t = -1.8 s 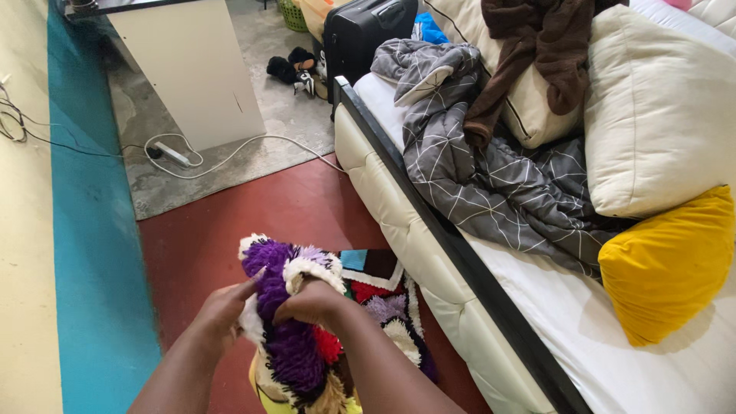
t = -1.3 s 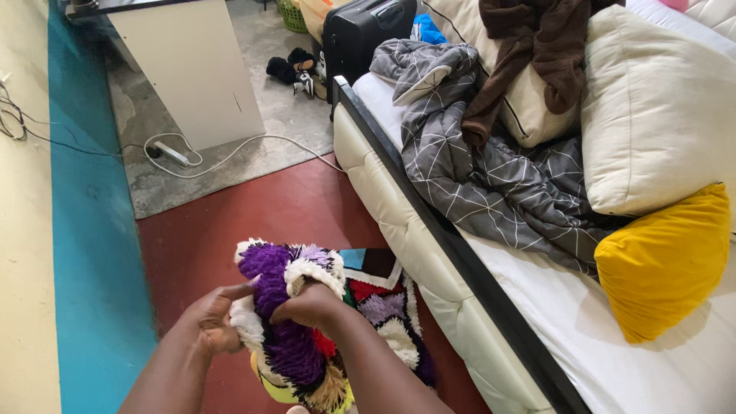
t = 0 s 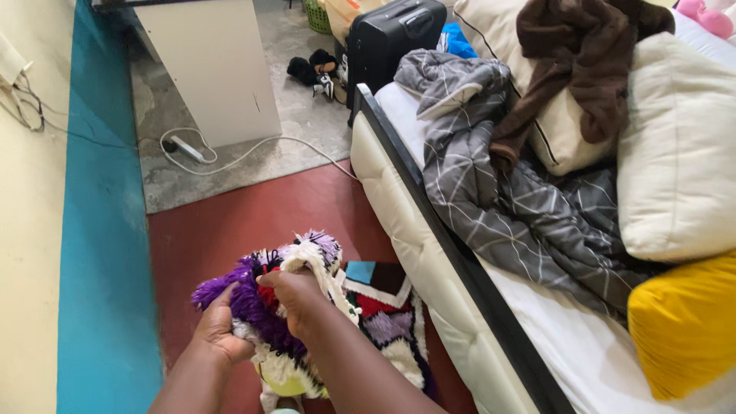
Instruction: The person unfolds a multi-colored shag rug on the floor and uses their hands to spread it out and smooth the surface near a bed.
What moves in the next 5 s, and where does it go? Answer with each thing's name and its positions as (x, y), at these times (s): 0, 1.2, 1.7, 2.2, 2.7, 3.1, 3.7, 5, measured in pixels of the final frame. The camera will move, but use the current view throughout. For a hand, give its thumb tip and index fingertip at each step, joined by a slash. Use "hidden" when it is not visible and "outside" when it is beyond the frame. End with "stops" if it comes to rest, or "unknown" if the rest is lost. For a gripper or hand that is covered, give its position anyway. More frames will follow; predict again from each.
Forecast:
multi-colored patchwork shag rug: (287, 328) outside (250, 235) (273, 266) (274, 294) (305, 291) (291, 297) (290, 324)
left hand: (242, 281)/(264, 281) outside (121, 251)/(133, 234) (198, 329)/(199, 323) (272, 359)/(300, 362) (334, 376)/(331, 372) (336, 369)/(349, 369) outside
right hand: (258, 276)/(265, 272) outside (331, 222)/(333, 220) (324, 305)/(322, 303) (315, 346)/(308, 339) (382, 347)/(382, 340) (382, 364)/(378, 366) (347, 402)/(348, 403)

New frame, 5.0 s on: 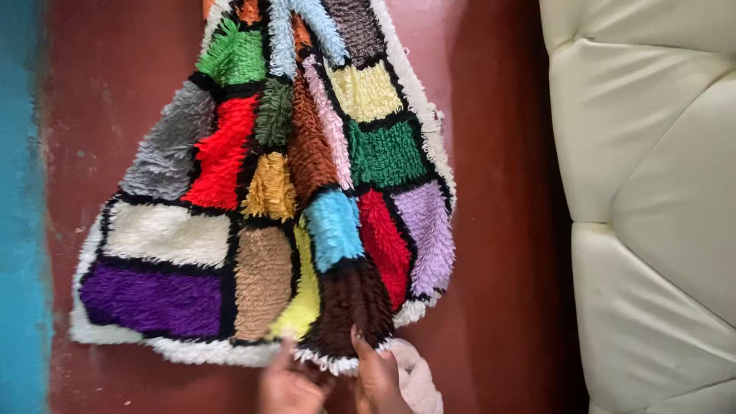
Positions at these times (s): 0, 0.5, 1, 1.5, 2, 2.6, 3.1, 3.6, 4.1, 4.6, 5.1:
multi-colored patchwork shag rug: (287, 161) (288, 176) (284, 171) (264, 179) (269, 194) (262, 201) (234, 198) (238, 201) (297, 195) (337, 180) (321, 181)
left hand: (279, 340)/(298, 332) (279, 362)/(291, 351) (200, 354)/(216, 339) (158, 335)/(164, 312) (67, 321)/(71, 303) (95, 343)/(99, 330) outside (264, 314)/(246, 298) (376, 288)/(349, 255) (404, 321)/(390, 297) (324, 296)/(295, 251)
right hand: (354, 330)/(354, 325) (339, 346)/(332, 343) (275, 337)/(274, 333) (197, 389)/(239, 296) (147, 346)/(125, 333) (174, 370)/(172, 368) outside/(143, 409) (284, 336)/(272, 302) (395, 277)/(448, 253) (466, 262)/(471, 257) (365, 321)/(360, 274)

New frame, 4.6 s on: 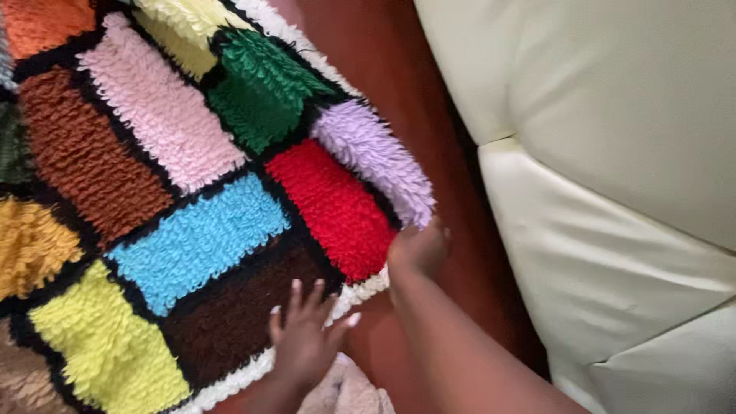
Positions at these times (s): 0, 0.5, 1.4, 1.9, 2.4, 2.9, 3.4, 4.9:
multi-colored patchwork shag rug: (173, 173) (163, 181) (153, 220) (122, 186) (61, 177) outside outside outside
left hand: (351, 324)/(332, 297) (237, 324)/(176, 280) outside (79, 243)/(28, 169) unknown
right hand: (413, 224)/(422, 215) (288, 344)/(265, 286) (246, 402)/(256, 397) (150, 293)/(109, 223) (168, 296)/(139, 243) outside outside outside

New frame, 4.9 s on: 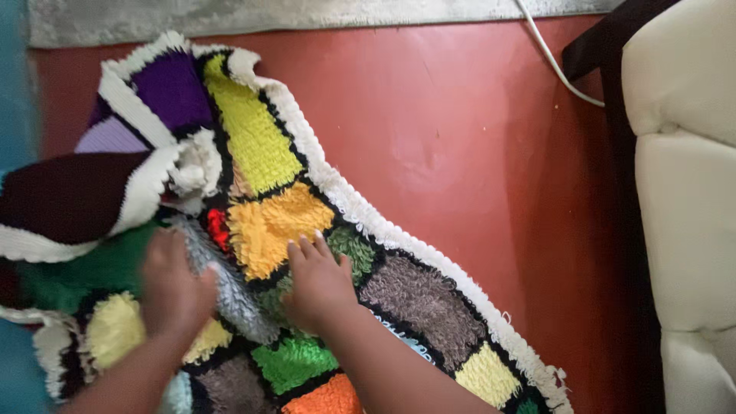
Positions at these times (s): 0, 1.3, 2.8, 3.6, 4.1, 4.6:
multi-colored patchwork shag rug: (259, 287) (312, 242) (375, 214) (313, 223) (310, 211) (307, 217)
left hand: (206, 269)/(176, 232) (336, 176)/(322, 165) (363, 166)/(355, 133) (131, 147)/(109, 120) (189, 215)/(153, 191) (214, 223)/(170, 204)
right hand: (288, 300)/(293, 241) (405, 199)/(413, 191) (406, 226)/(427, 175) (261, 264)/(230, 191) (260, 266)/(226, 190) (271, 255)/(246, 200)

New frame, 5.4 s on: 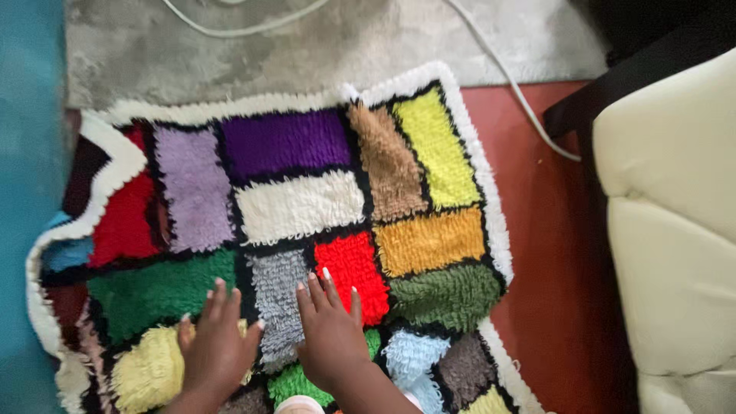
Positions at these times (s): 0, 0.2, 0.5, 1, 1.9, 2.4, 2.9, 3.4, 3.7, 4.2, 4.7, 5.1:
multi-colored patchwork shag rug: (293, 270) (293, 270) (293, 270) (293, 270) (299, 212) (302, 207) (301, 205) (282, 354) outside outside hidden hidden
left hand: (258, 323)/(231, 286) (219, 290)/(190, 258) (231, 307)/(205, 272) (187, 279)/(161, 248) (172, 158)/(158, 106) (178, 155)/(168, 134) (139, 187)/(145, 187) (84, 270)/(92, 271) (16, 346)/(64, 335) outside unknown
right hand: (300, 347)/(301, 284) (300, 345)/(305, 277) (301, 357)/(312, 282) (305, 332)/(319, 258) (207, 184)/(225, 143) (178, 174)/(202, 147) (81, 131)/(146, 145) outside/(118, 291) outside/(94, 408) outside unknown

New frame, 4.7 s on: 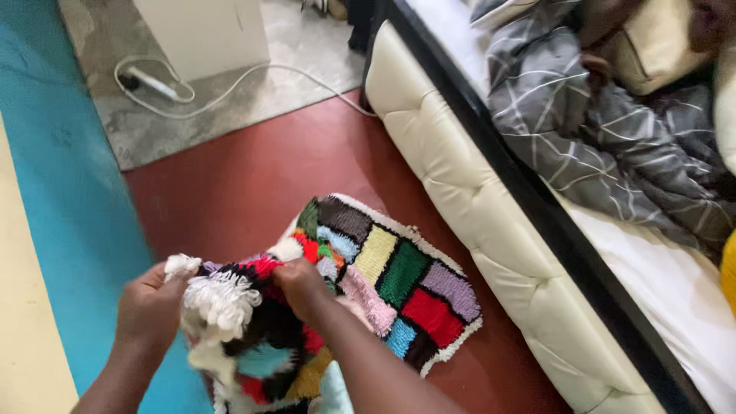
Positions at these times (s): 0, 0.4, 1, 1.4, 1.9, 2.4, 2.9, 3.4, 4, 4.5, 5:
multi-colored patchwork shag rug: (328, 299) (386, 326) (481, 402) outside outside outside outside outside outside outside outside
left hand: (189, 267)/(198, 269) (257, 262)/(267, 257) (322, 310)/(329, 296) outside/(303, 395) outside (423, 383)/(406, 340) (414, 413)/(382, 368) (349, 381)/(366, 371) (450, 306)/(413, 252) outside/(499, 352) outside/(484, 398)
right hand: (280, 268)/(281, 279) (297, 346)/(356, 289) (457, 369)/(443, 351) (551, 340)/(513, 324) outside/(469, 413) outside/(442, 374) (548, 405)/(567, 336) (596, 397)/(608, 313) (624, 354)/(621, 296) outside/(531, 386) outside

